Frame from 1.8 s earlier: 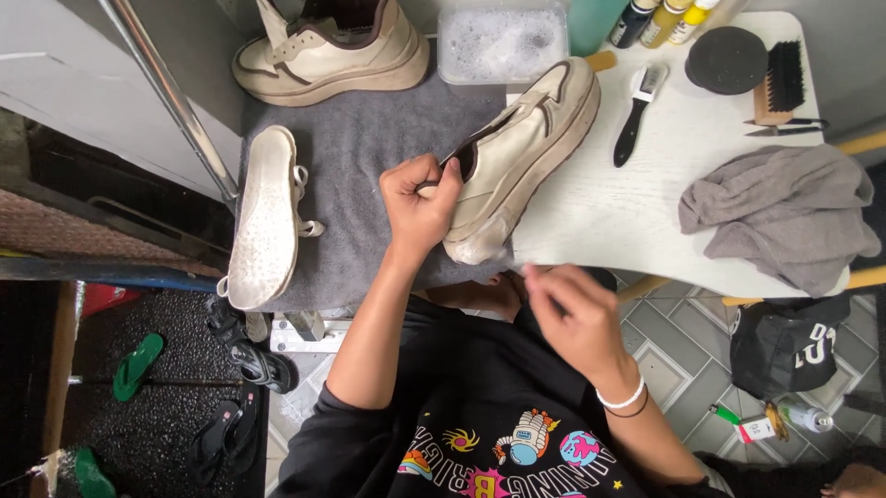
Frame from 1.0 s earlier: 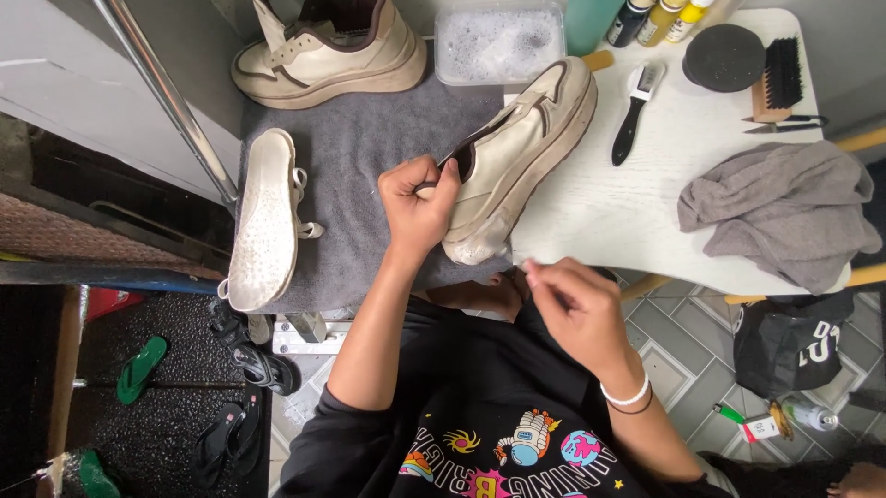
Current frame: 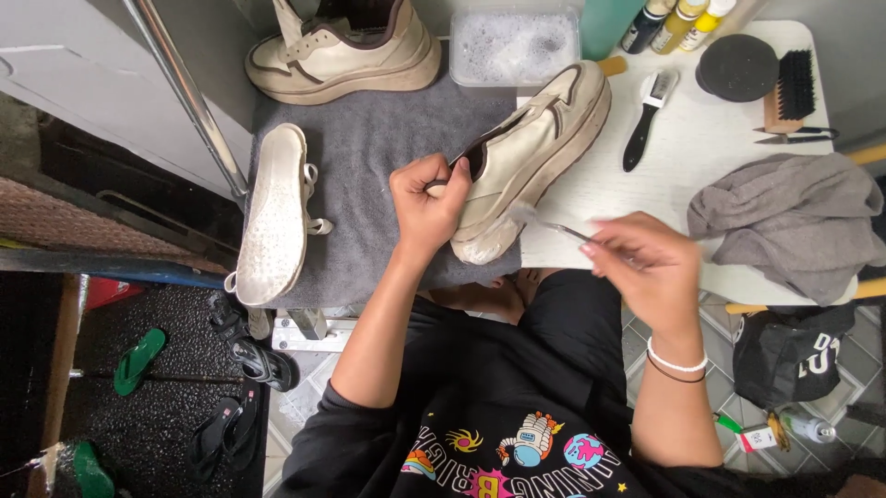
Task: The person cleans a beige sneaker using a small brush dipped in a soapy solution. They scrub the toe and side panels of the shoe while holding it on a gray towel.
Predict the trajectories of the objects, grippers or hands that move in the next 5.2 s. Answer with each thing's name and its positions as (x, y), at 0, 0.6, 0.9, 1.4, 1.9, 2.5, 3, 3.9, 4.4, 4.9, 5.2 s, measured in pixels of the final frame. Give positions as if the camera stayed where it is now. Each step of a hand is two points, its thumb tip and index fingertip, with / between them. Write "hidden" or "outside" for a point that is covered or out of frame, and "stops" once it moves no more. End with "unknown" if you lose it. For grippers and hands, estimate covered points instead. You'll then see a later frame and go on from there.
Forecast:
white and clear toothbrush: (588, 241) (589, 221) (554, 220) (543, 219) (559, 210) (555, 215) (547, 221) (570, 205) (583, 200) stops
right hand: (587, 248)/(593, 228) (600, 211)/(607, 218) (560, 207)/(568, 217) (546, 205)/(559, 217) (560, 196)/(569, 205) (557, 199)/(571, 208) (547, 205)/(561, 216) (576, 185)/(589, 198) (589, 180)/(599, 194) (580, 183)/(594, 196) (582, 179)/(595, 189)

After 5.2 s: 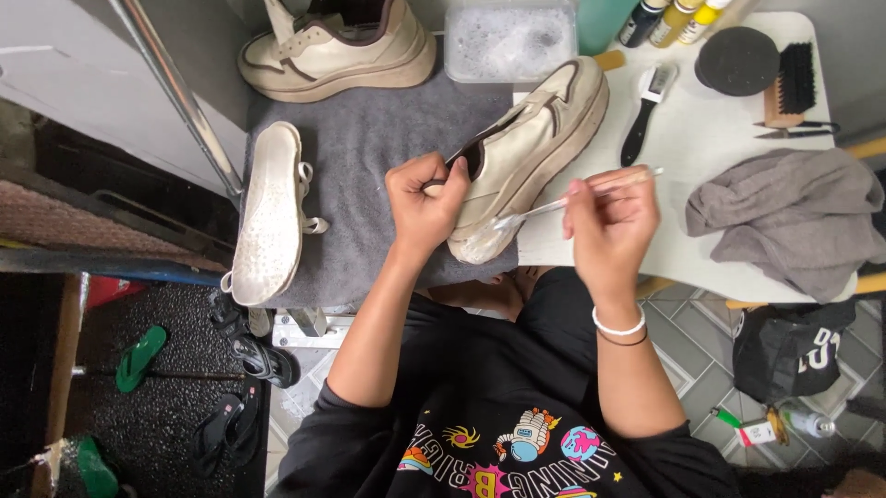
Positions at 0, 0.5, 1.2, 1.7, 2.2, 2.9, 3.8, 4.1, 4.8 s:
white and clear toothbrush: (577, 198) (574, 201) (542, 219) (546, 220) (546, 217) (552, 209) (569, 207) (565, 208) (564, 216)
right hand: (578, 178)/(591, 188) (577, 182)/(589, 193) (533, 205)/(554, 207) (537, 205)/(556, 209) (537, 206)/(556, 211) (546, 200)/(559, 204) (567, 193)/(581, 200) (563, 191)/(577, 198) (558, 203)/(575, 207)

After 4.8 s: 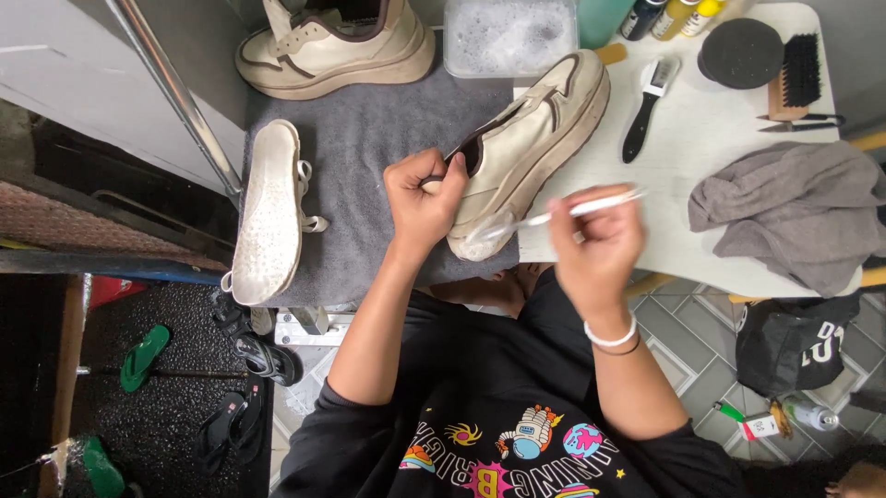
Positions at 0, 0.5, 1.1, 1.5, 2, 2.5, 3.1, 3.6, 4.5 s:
white and clear toothbrush: (565, 213) (561, 213) (561, 210) (574, 202) (552, 203) (571, 196) (571, 193) (548, 202) (568, 198)
right hand: (559, 200)/(576, 204) (553, 200)/(570, 205) (559, 194)/(573, 201) (576, 185)/(589, 193) (548, 194)/(561, 199) (571, 181)/(584, 186) (577, 174)/(590, 182) (547, 187)/(563, 191) (579, 180)/(592, 187)

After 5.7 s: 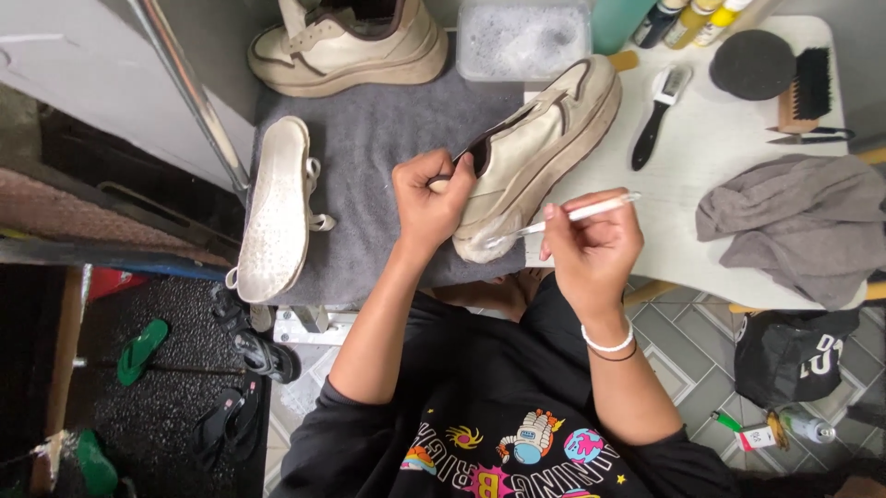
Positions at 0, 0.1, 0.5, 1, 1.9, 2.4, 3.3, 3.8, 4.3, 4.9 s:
white and clear toothbrush: (562, 219) (538, 226) (533, 226) (558, 220) (557, 216) (577, 208) (548, 225) (557, 222) (579, 243) (571, 257)
right hand: (555, 207)/(568, 211) (527, 218)/(545, 218) (520, 215)/(538, 218) (553, 206)/(569, 209) (552, 202)/(567, 210) (580, 190)/(592, 197) (540, 210)/(559, 216) (556, 211)/(571, 216) (580, 240)/(628, 219) (577, 261)/(582, 253)

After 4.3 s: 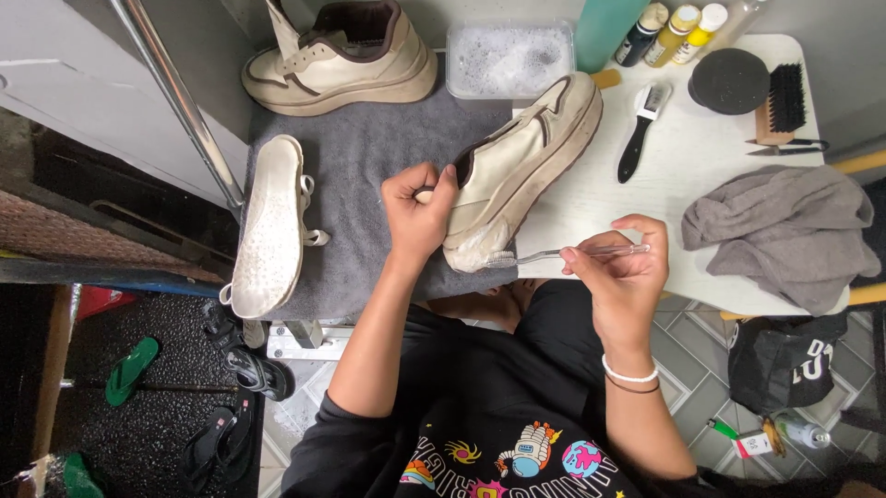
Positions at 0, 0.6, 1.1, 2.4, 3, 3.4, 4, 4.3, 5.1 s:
white and clear toothbrush: (569, 253) (562, 267) (555, 270) (550, 277) (522, 296) (538, 284) (519, 298) (528, 300) (520, 311)
right hand: (570, 250)/(615, 229) (568, 271)/(573, 263) (554, 278)/(555, 253) (545, 277)/(536, 289) (520, 302)/(510, 306) (537, 293)/(527, 293) (520, 307)/(510, 306) (525, 306)/(518, 313) (521, 319)/(511, 321)

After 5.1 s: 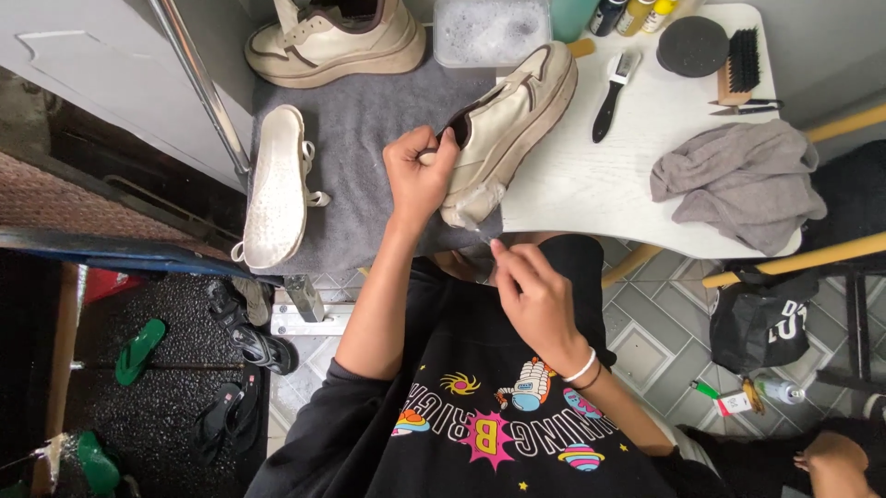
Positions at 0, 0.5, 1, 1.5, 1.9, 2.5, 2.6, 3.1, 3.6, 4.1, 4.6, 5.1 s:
white and clear toothbrush: (500, 250) (505, 241) (502, 237) (500, 235) (513, 225) (551, 21) (551, 19) (555, 4) (515, 221) (506, 227) (512, 221) (519, 215)
right hand: (501, 257)/(492, 259) (502, 246)/(495, 253) (500, 241)/(492, 245) (497, 240)/(494, 249) (510, 230)/(505, 242) (562, 27)/(564, 46) (566, 27)/(562, 29) (557, 8)/(541, 7) (515, 228)/(505, 215) (504, 230)/(499, 244) (511, 222)/(506, 236) (515, 216)/(512, 232)

